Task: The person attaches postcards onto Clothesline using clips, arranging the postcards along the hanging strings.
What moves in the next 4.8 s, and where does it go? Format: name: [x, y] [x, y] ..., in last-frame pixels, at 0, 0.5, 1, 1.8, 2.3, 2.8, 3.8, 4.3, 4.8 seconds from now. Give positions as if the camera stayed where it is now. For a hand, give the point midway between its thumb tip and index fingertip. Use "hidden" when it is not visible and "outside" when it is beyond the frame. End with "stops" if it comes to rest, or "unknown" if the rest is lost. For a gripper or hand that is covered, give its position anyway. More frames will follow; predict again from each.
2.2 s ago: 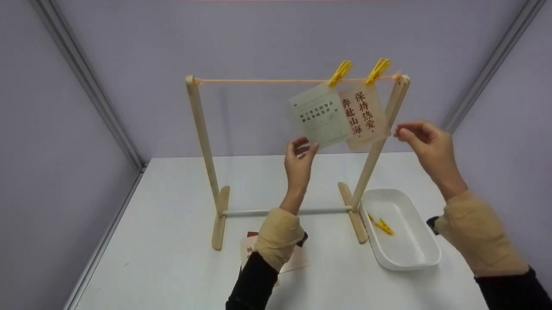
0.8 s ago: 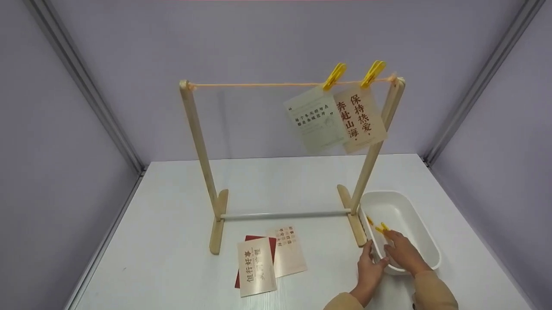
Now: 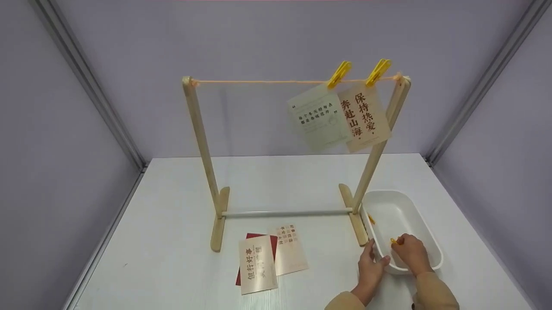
peach postcard with small red characters: [290, 249] [290, 249] [290, 249] [290, 249] [290, 249] [290, 250] [298, 231] [294, 215] [289, 202]
yellow clothespin: [396, 242] [396, 243] [399, 237] [397, 237] [396, 238] [397, 237] [397, 238] [397, 229] [387, 188]
left hand: [381, 250] [382, 249] [381, 249] [381, 251] [318, 238] [278, 240] [291, 211] [285, 197] [282, 181]
right hand: [395, 246] [393, 233] [397, 232] [395, 233] [395, 233] [395, 233] [395, 233] [396, 223] [386, 185]

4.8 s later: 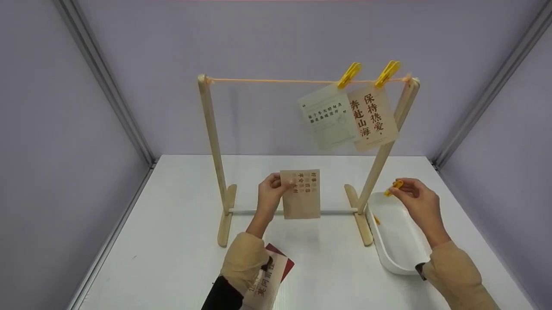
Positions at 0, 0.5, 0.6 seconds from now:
peach postcard with small red characters: [301, 194] [298, 171] [299, 166]
yellow clothespin: [394, 188] [380, 128] [375, 115]
left hand: [290, 179] [289, 155] [288, 151]
right hand: [393, 185] [380, 127] [377, 118]

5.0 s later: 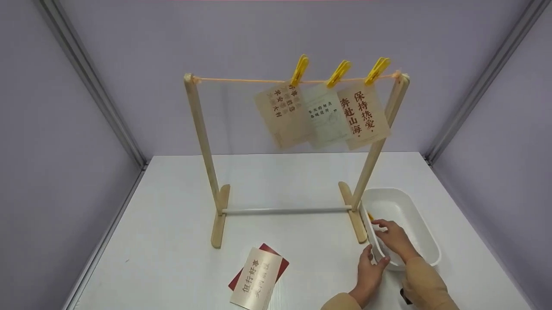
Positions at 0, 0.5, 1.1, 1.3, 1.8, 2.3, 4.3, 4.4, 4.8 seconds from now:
red clothespin: hidden [374, 226] [374, 226] [374, 222] [377, 225] hidden [394, 231] stops
left hand: [379, 252] [381, 251] [382, 254] [382, 254] [383, 254] [382, 253] [293, 269] unknown
right hand: [373, 228] [371, 233] [371, 229] [371, 227] [374, 228] [379, 232] [393, 228] stops

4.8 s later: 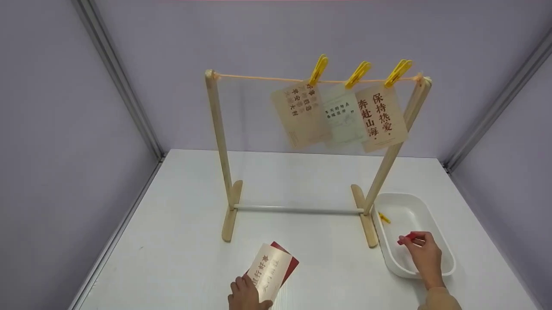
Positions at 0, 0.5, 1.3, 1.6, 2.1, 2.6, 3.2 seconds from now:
beige postcard with large brown characters: [267, 273] [265, 274] [270, 272] [274, 269] [271, 269] [273, 223] [269, 159]
red clothespin: [406, 239] [406, 239] [406, 238] [406, 239] [406, 236] [401, 198] [349, 113]
left hand: [258, 291] [247, 286] [247, 263] [251, 262] [249, 249] [252, 211] [245, 148]
right hand: [406, 235] [406, 235] [406, 235] [405, 235] [406, 230] [403, 196] [354, 118]

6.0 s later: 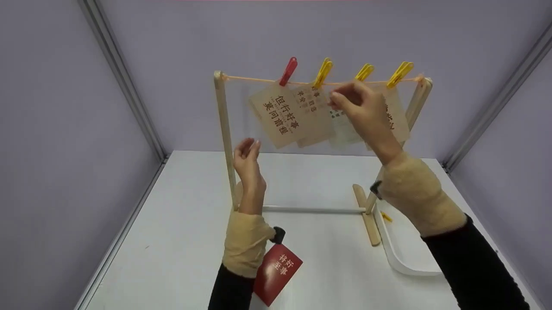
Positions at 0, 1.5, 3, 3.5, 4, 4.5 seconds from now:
yellow clothespin: [386, 217] [386, 217] [388, 211] [393, 207] [400, 202] [402, 213]

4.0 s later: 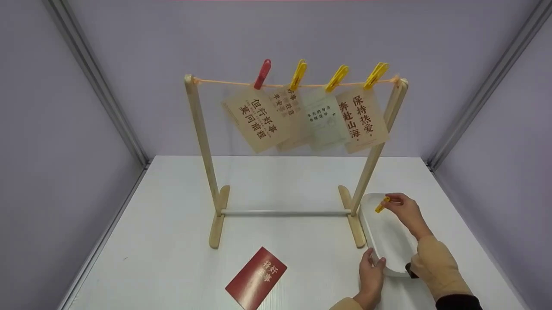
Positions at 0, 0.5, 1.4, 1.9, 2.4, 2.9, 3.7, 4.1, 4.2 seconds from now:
red postcard: [256, 279] [256, 279] [256, 279] [259, 277] [261, 284] [255, 291] [241, 219] [230, 176] [227, 164]
yellow clothespin: [383, 204] [384, 216] [334, 232] [312, 245] [316, 248] [321, 245] [303, 202] [284, 156] [278, 145]
left hand: [377, 254] [377, 254] [308, 263] [258, 285] [248, 286] [237, 291] [224, 225] [215, 186] [213, 180]
right hand: [383, 199] [384, 211] [333, 229] [311, 244] [315, 245] [320, 241] [307, 200] [287, 154] [284, 146]

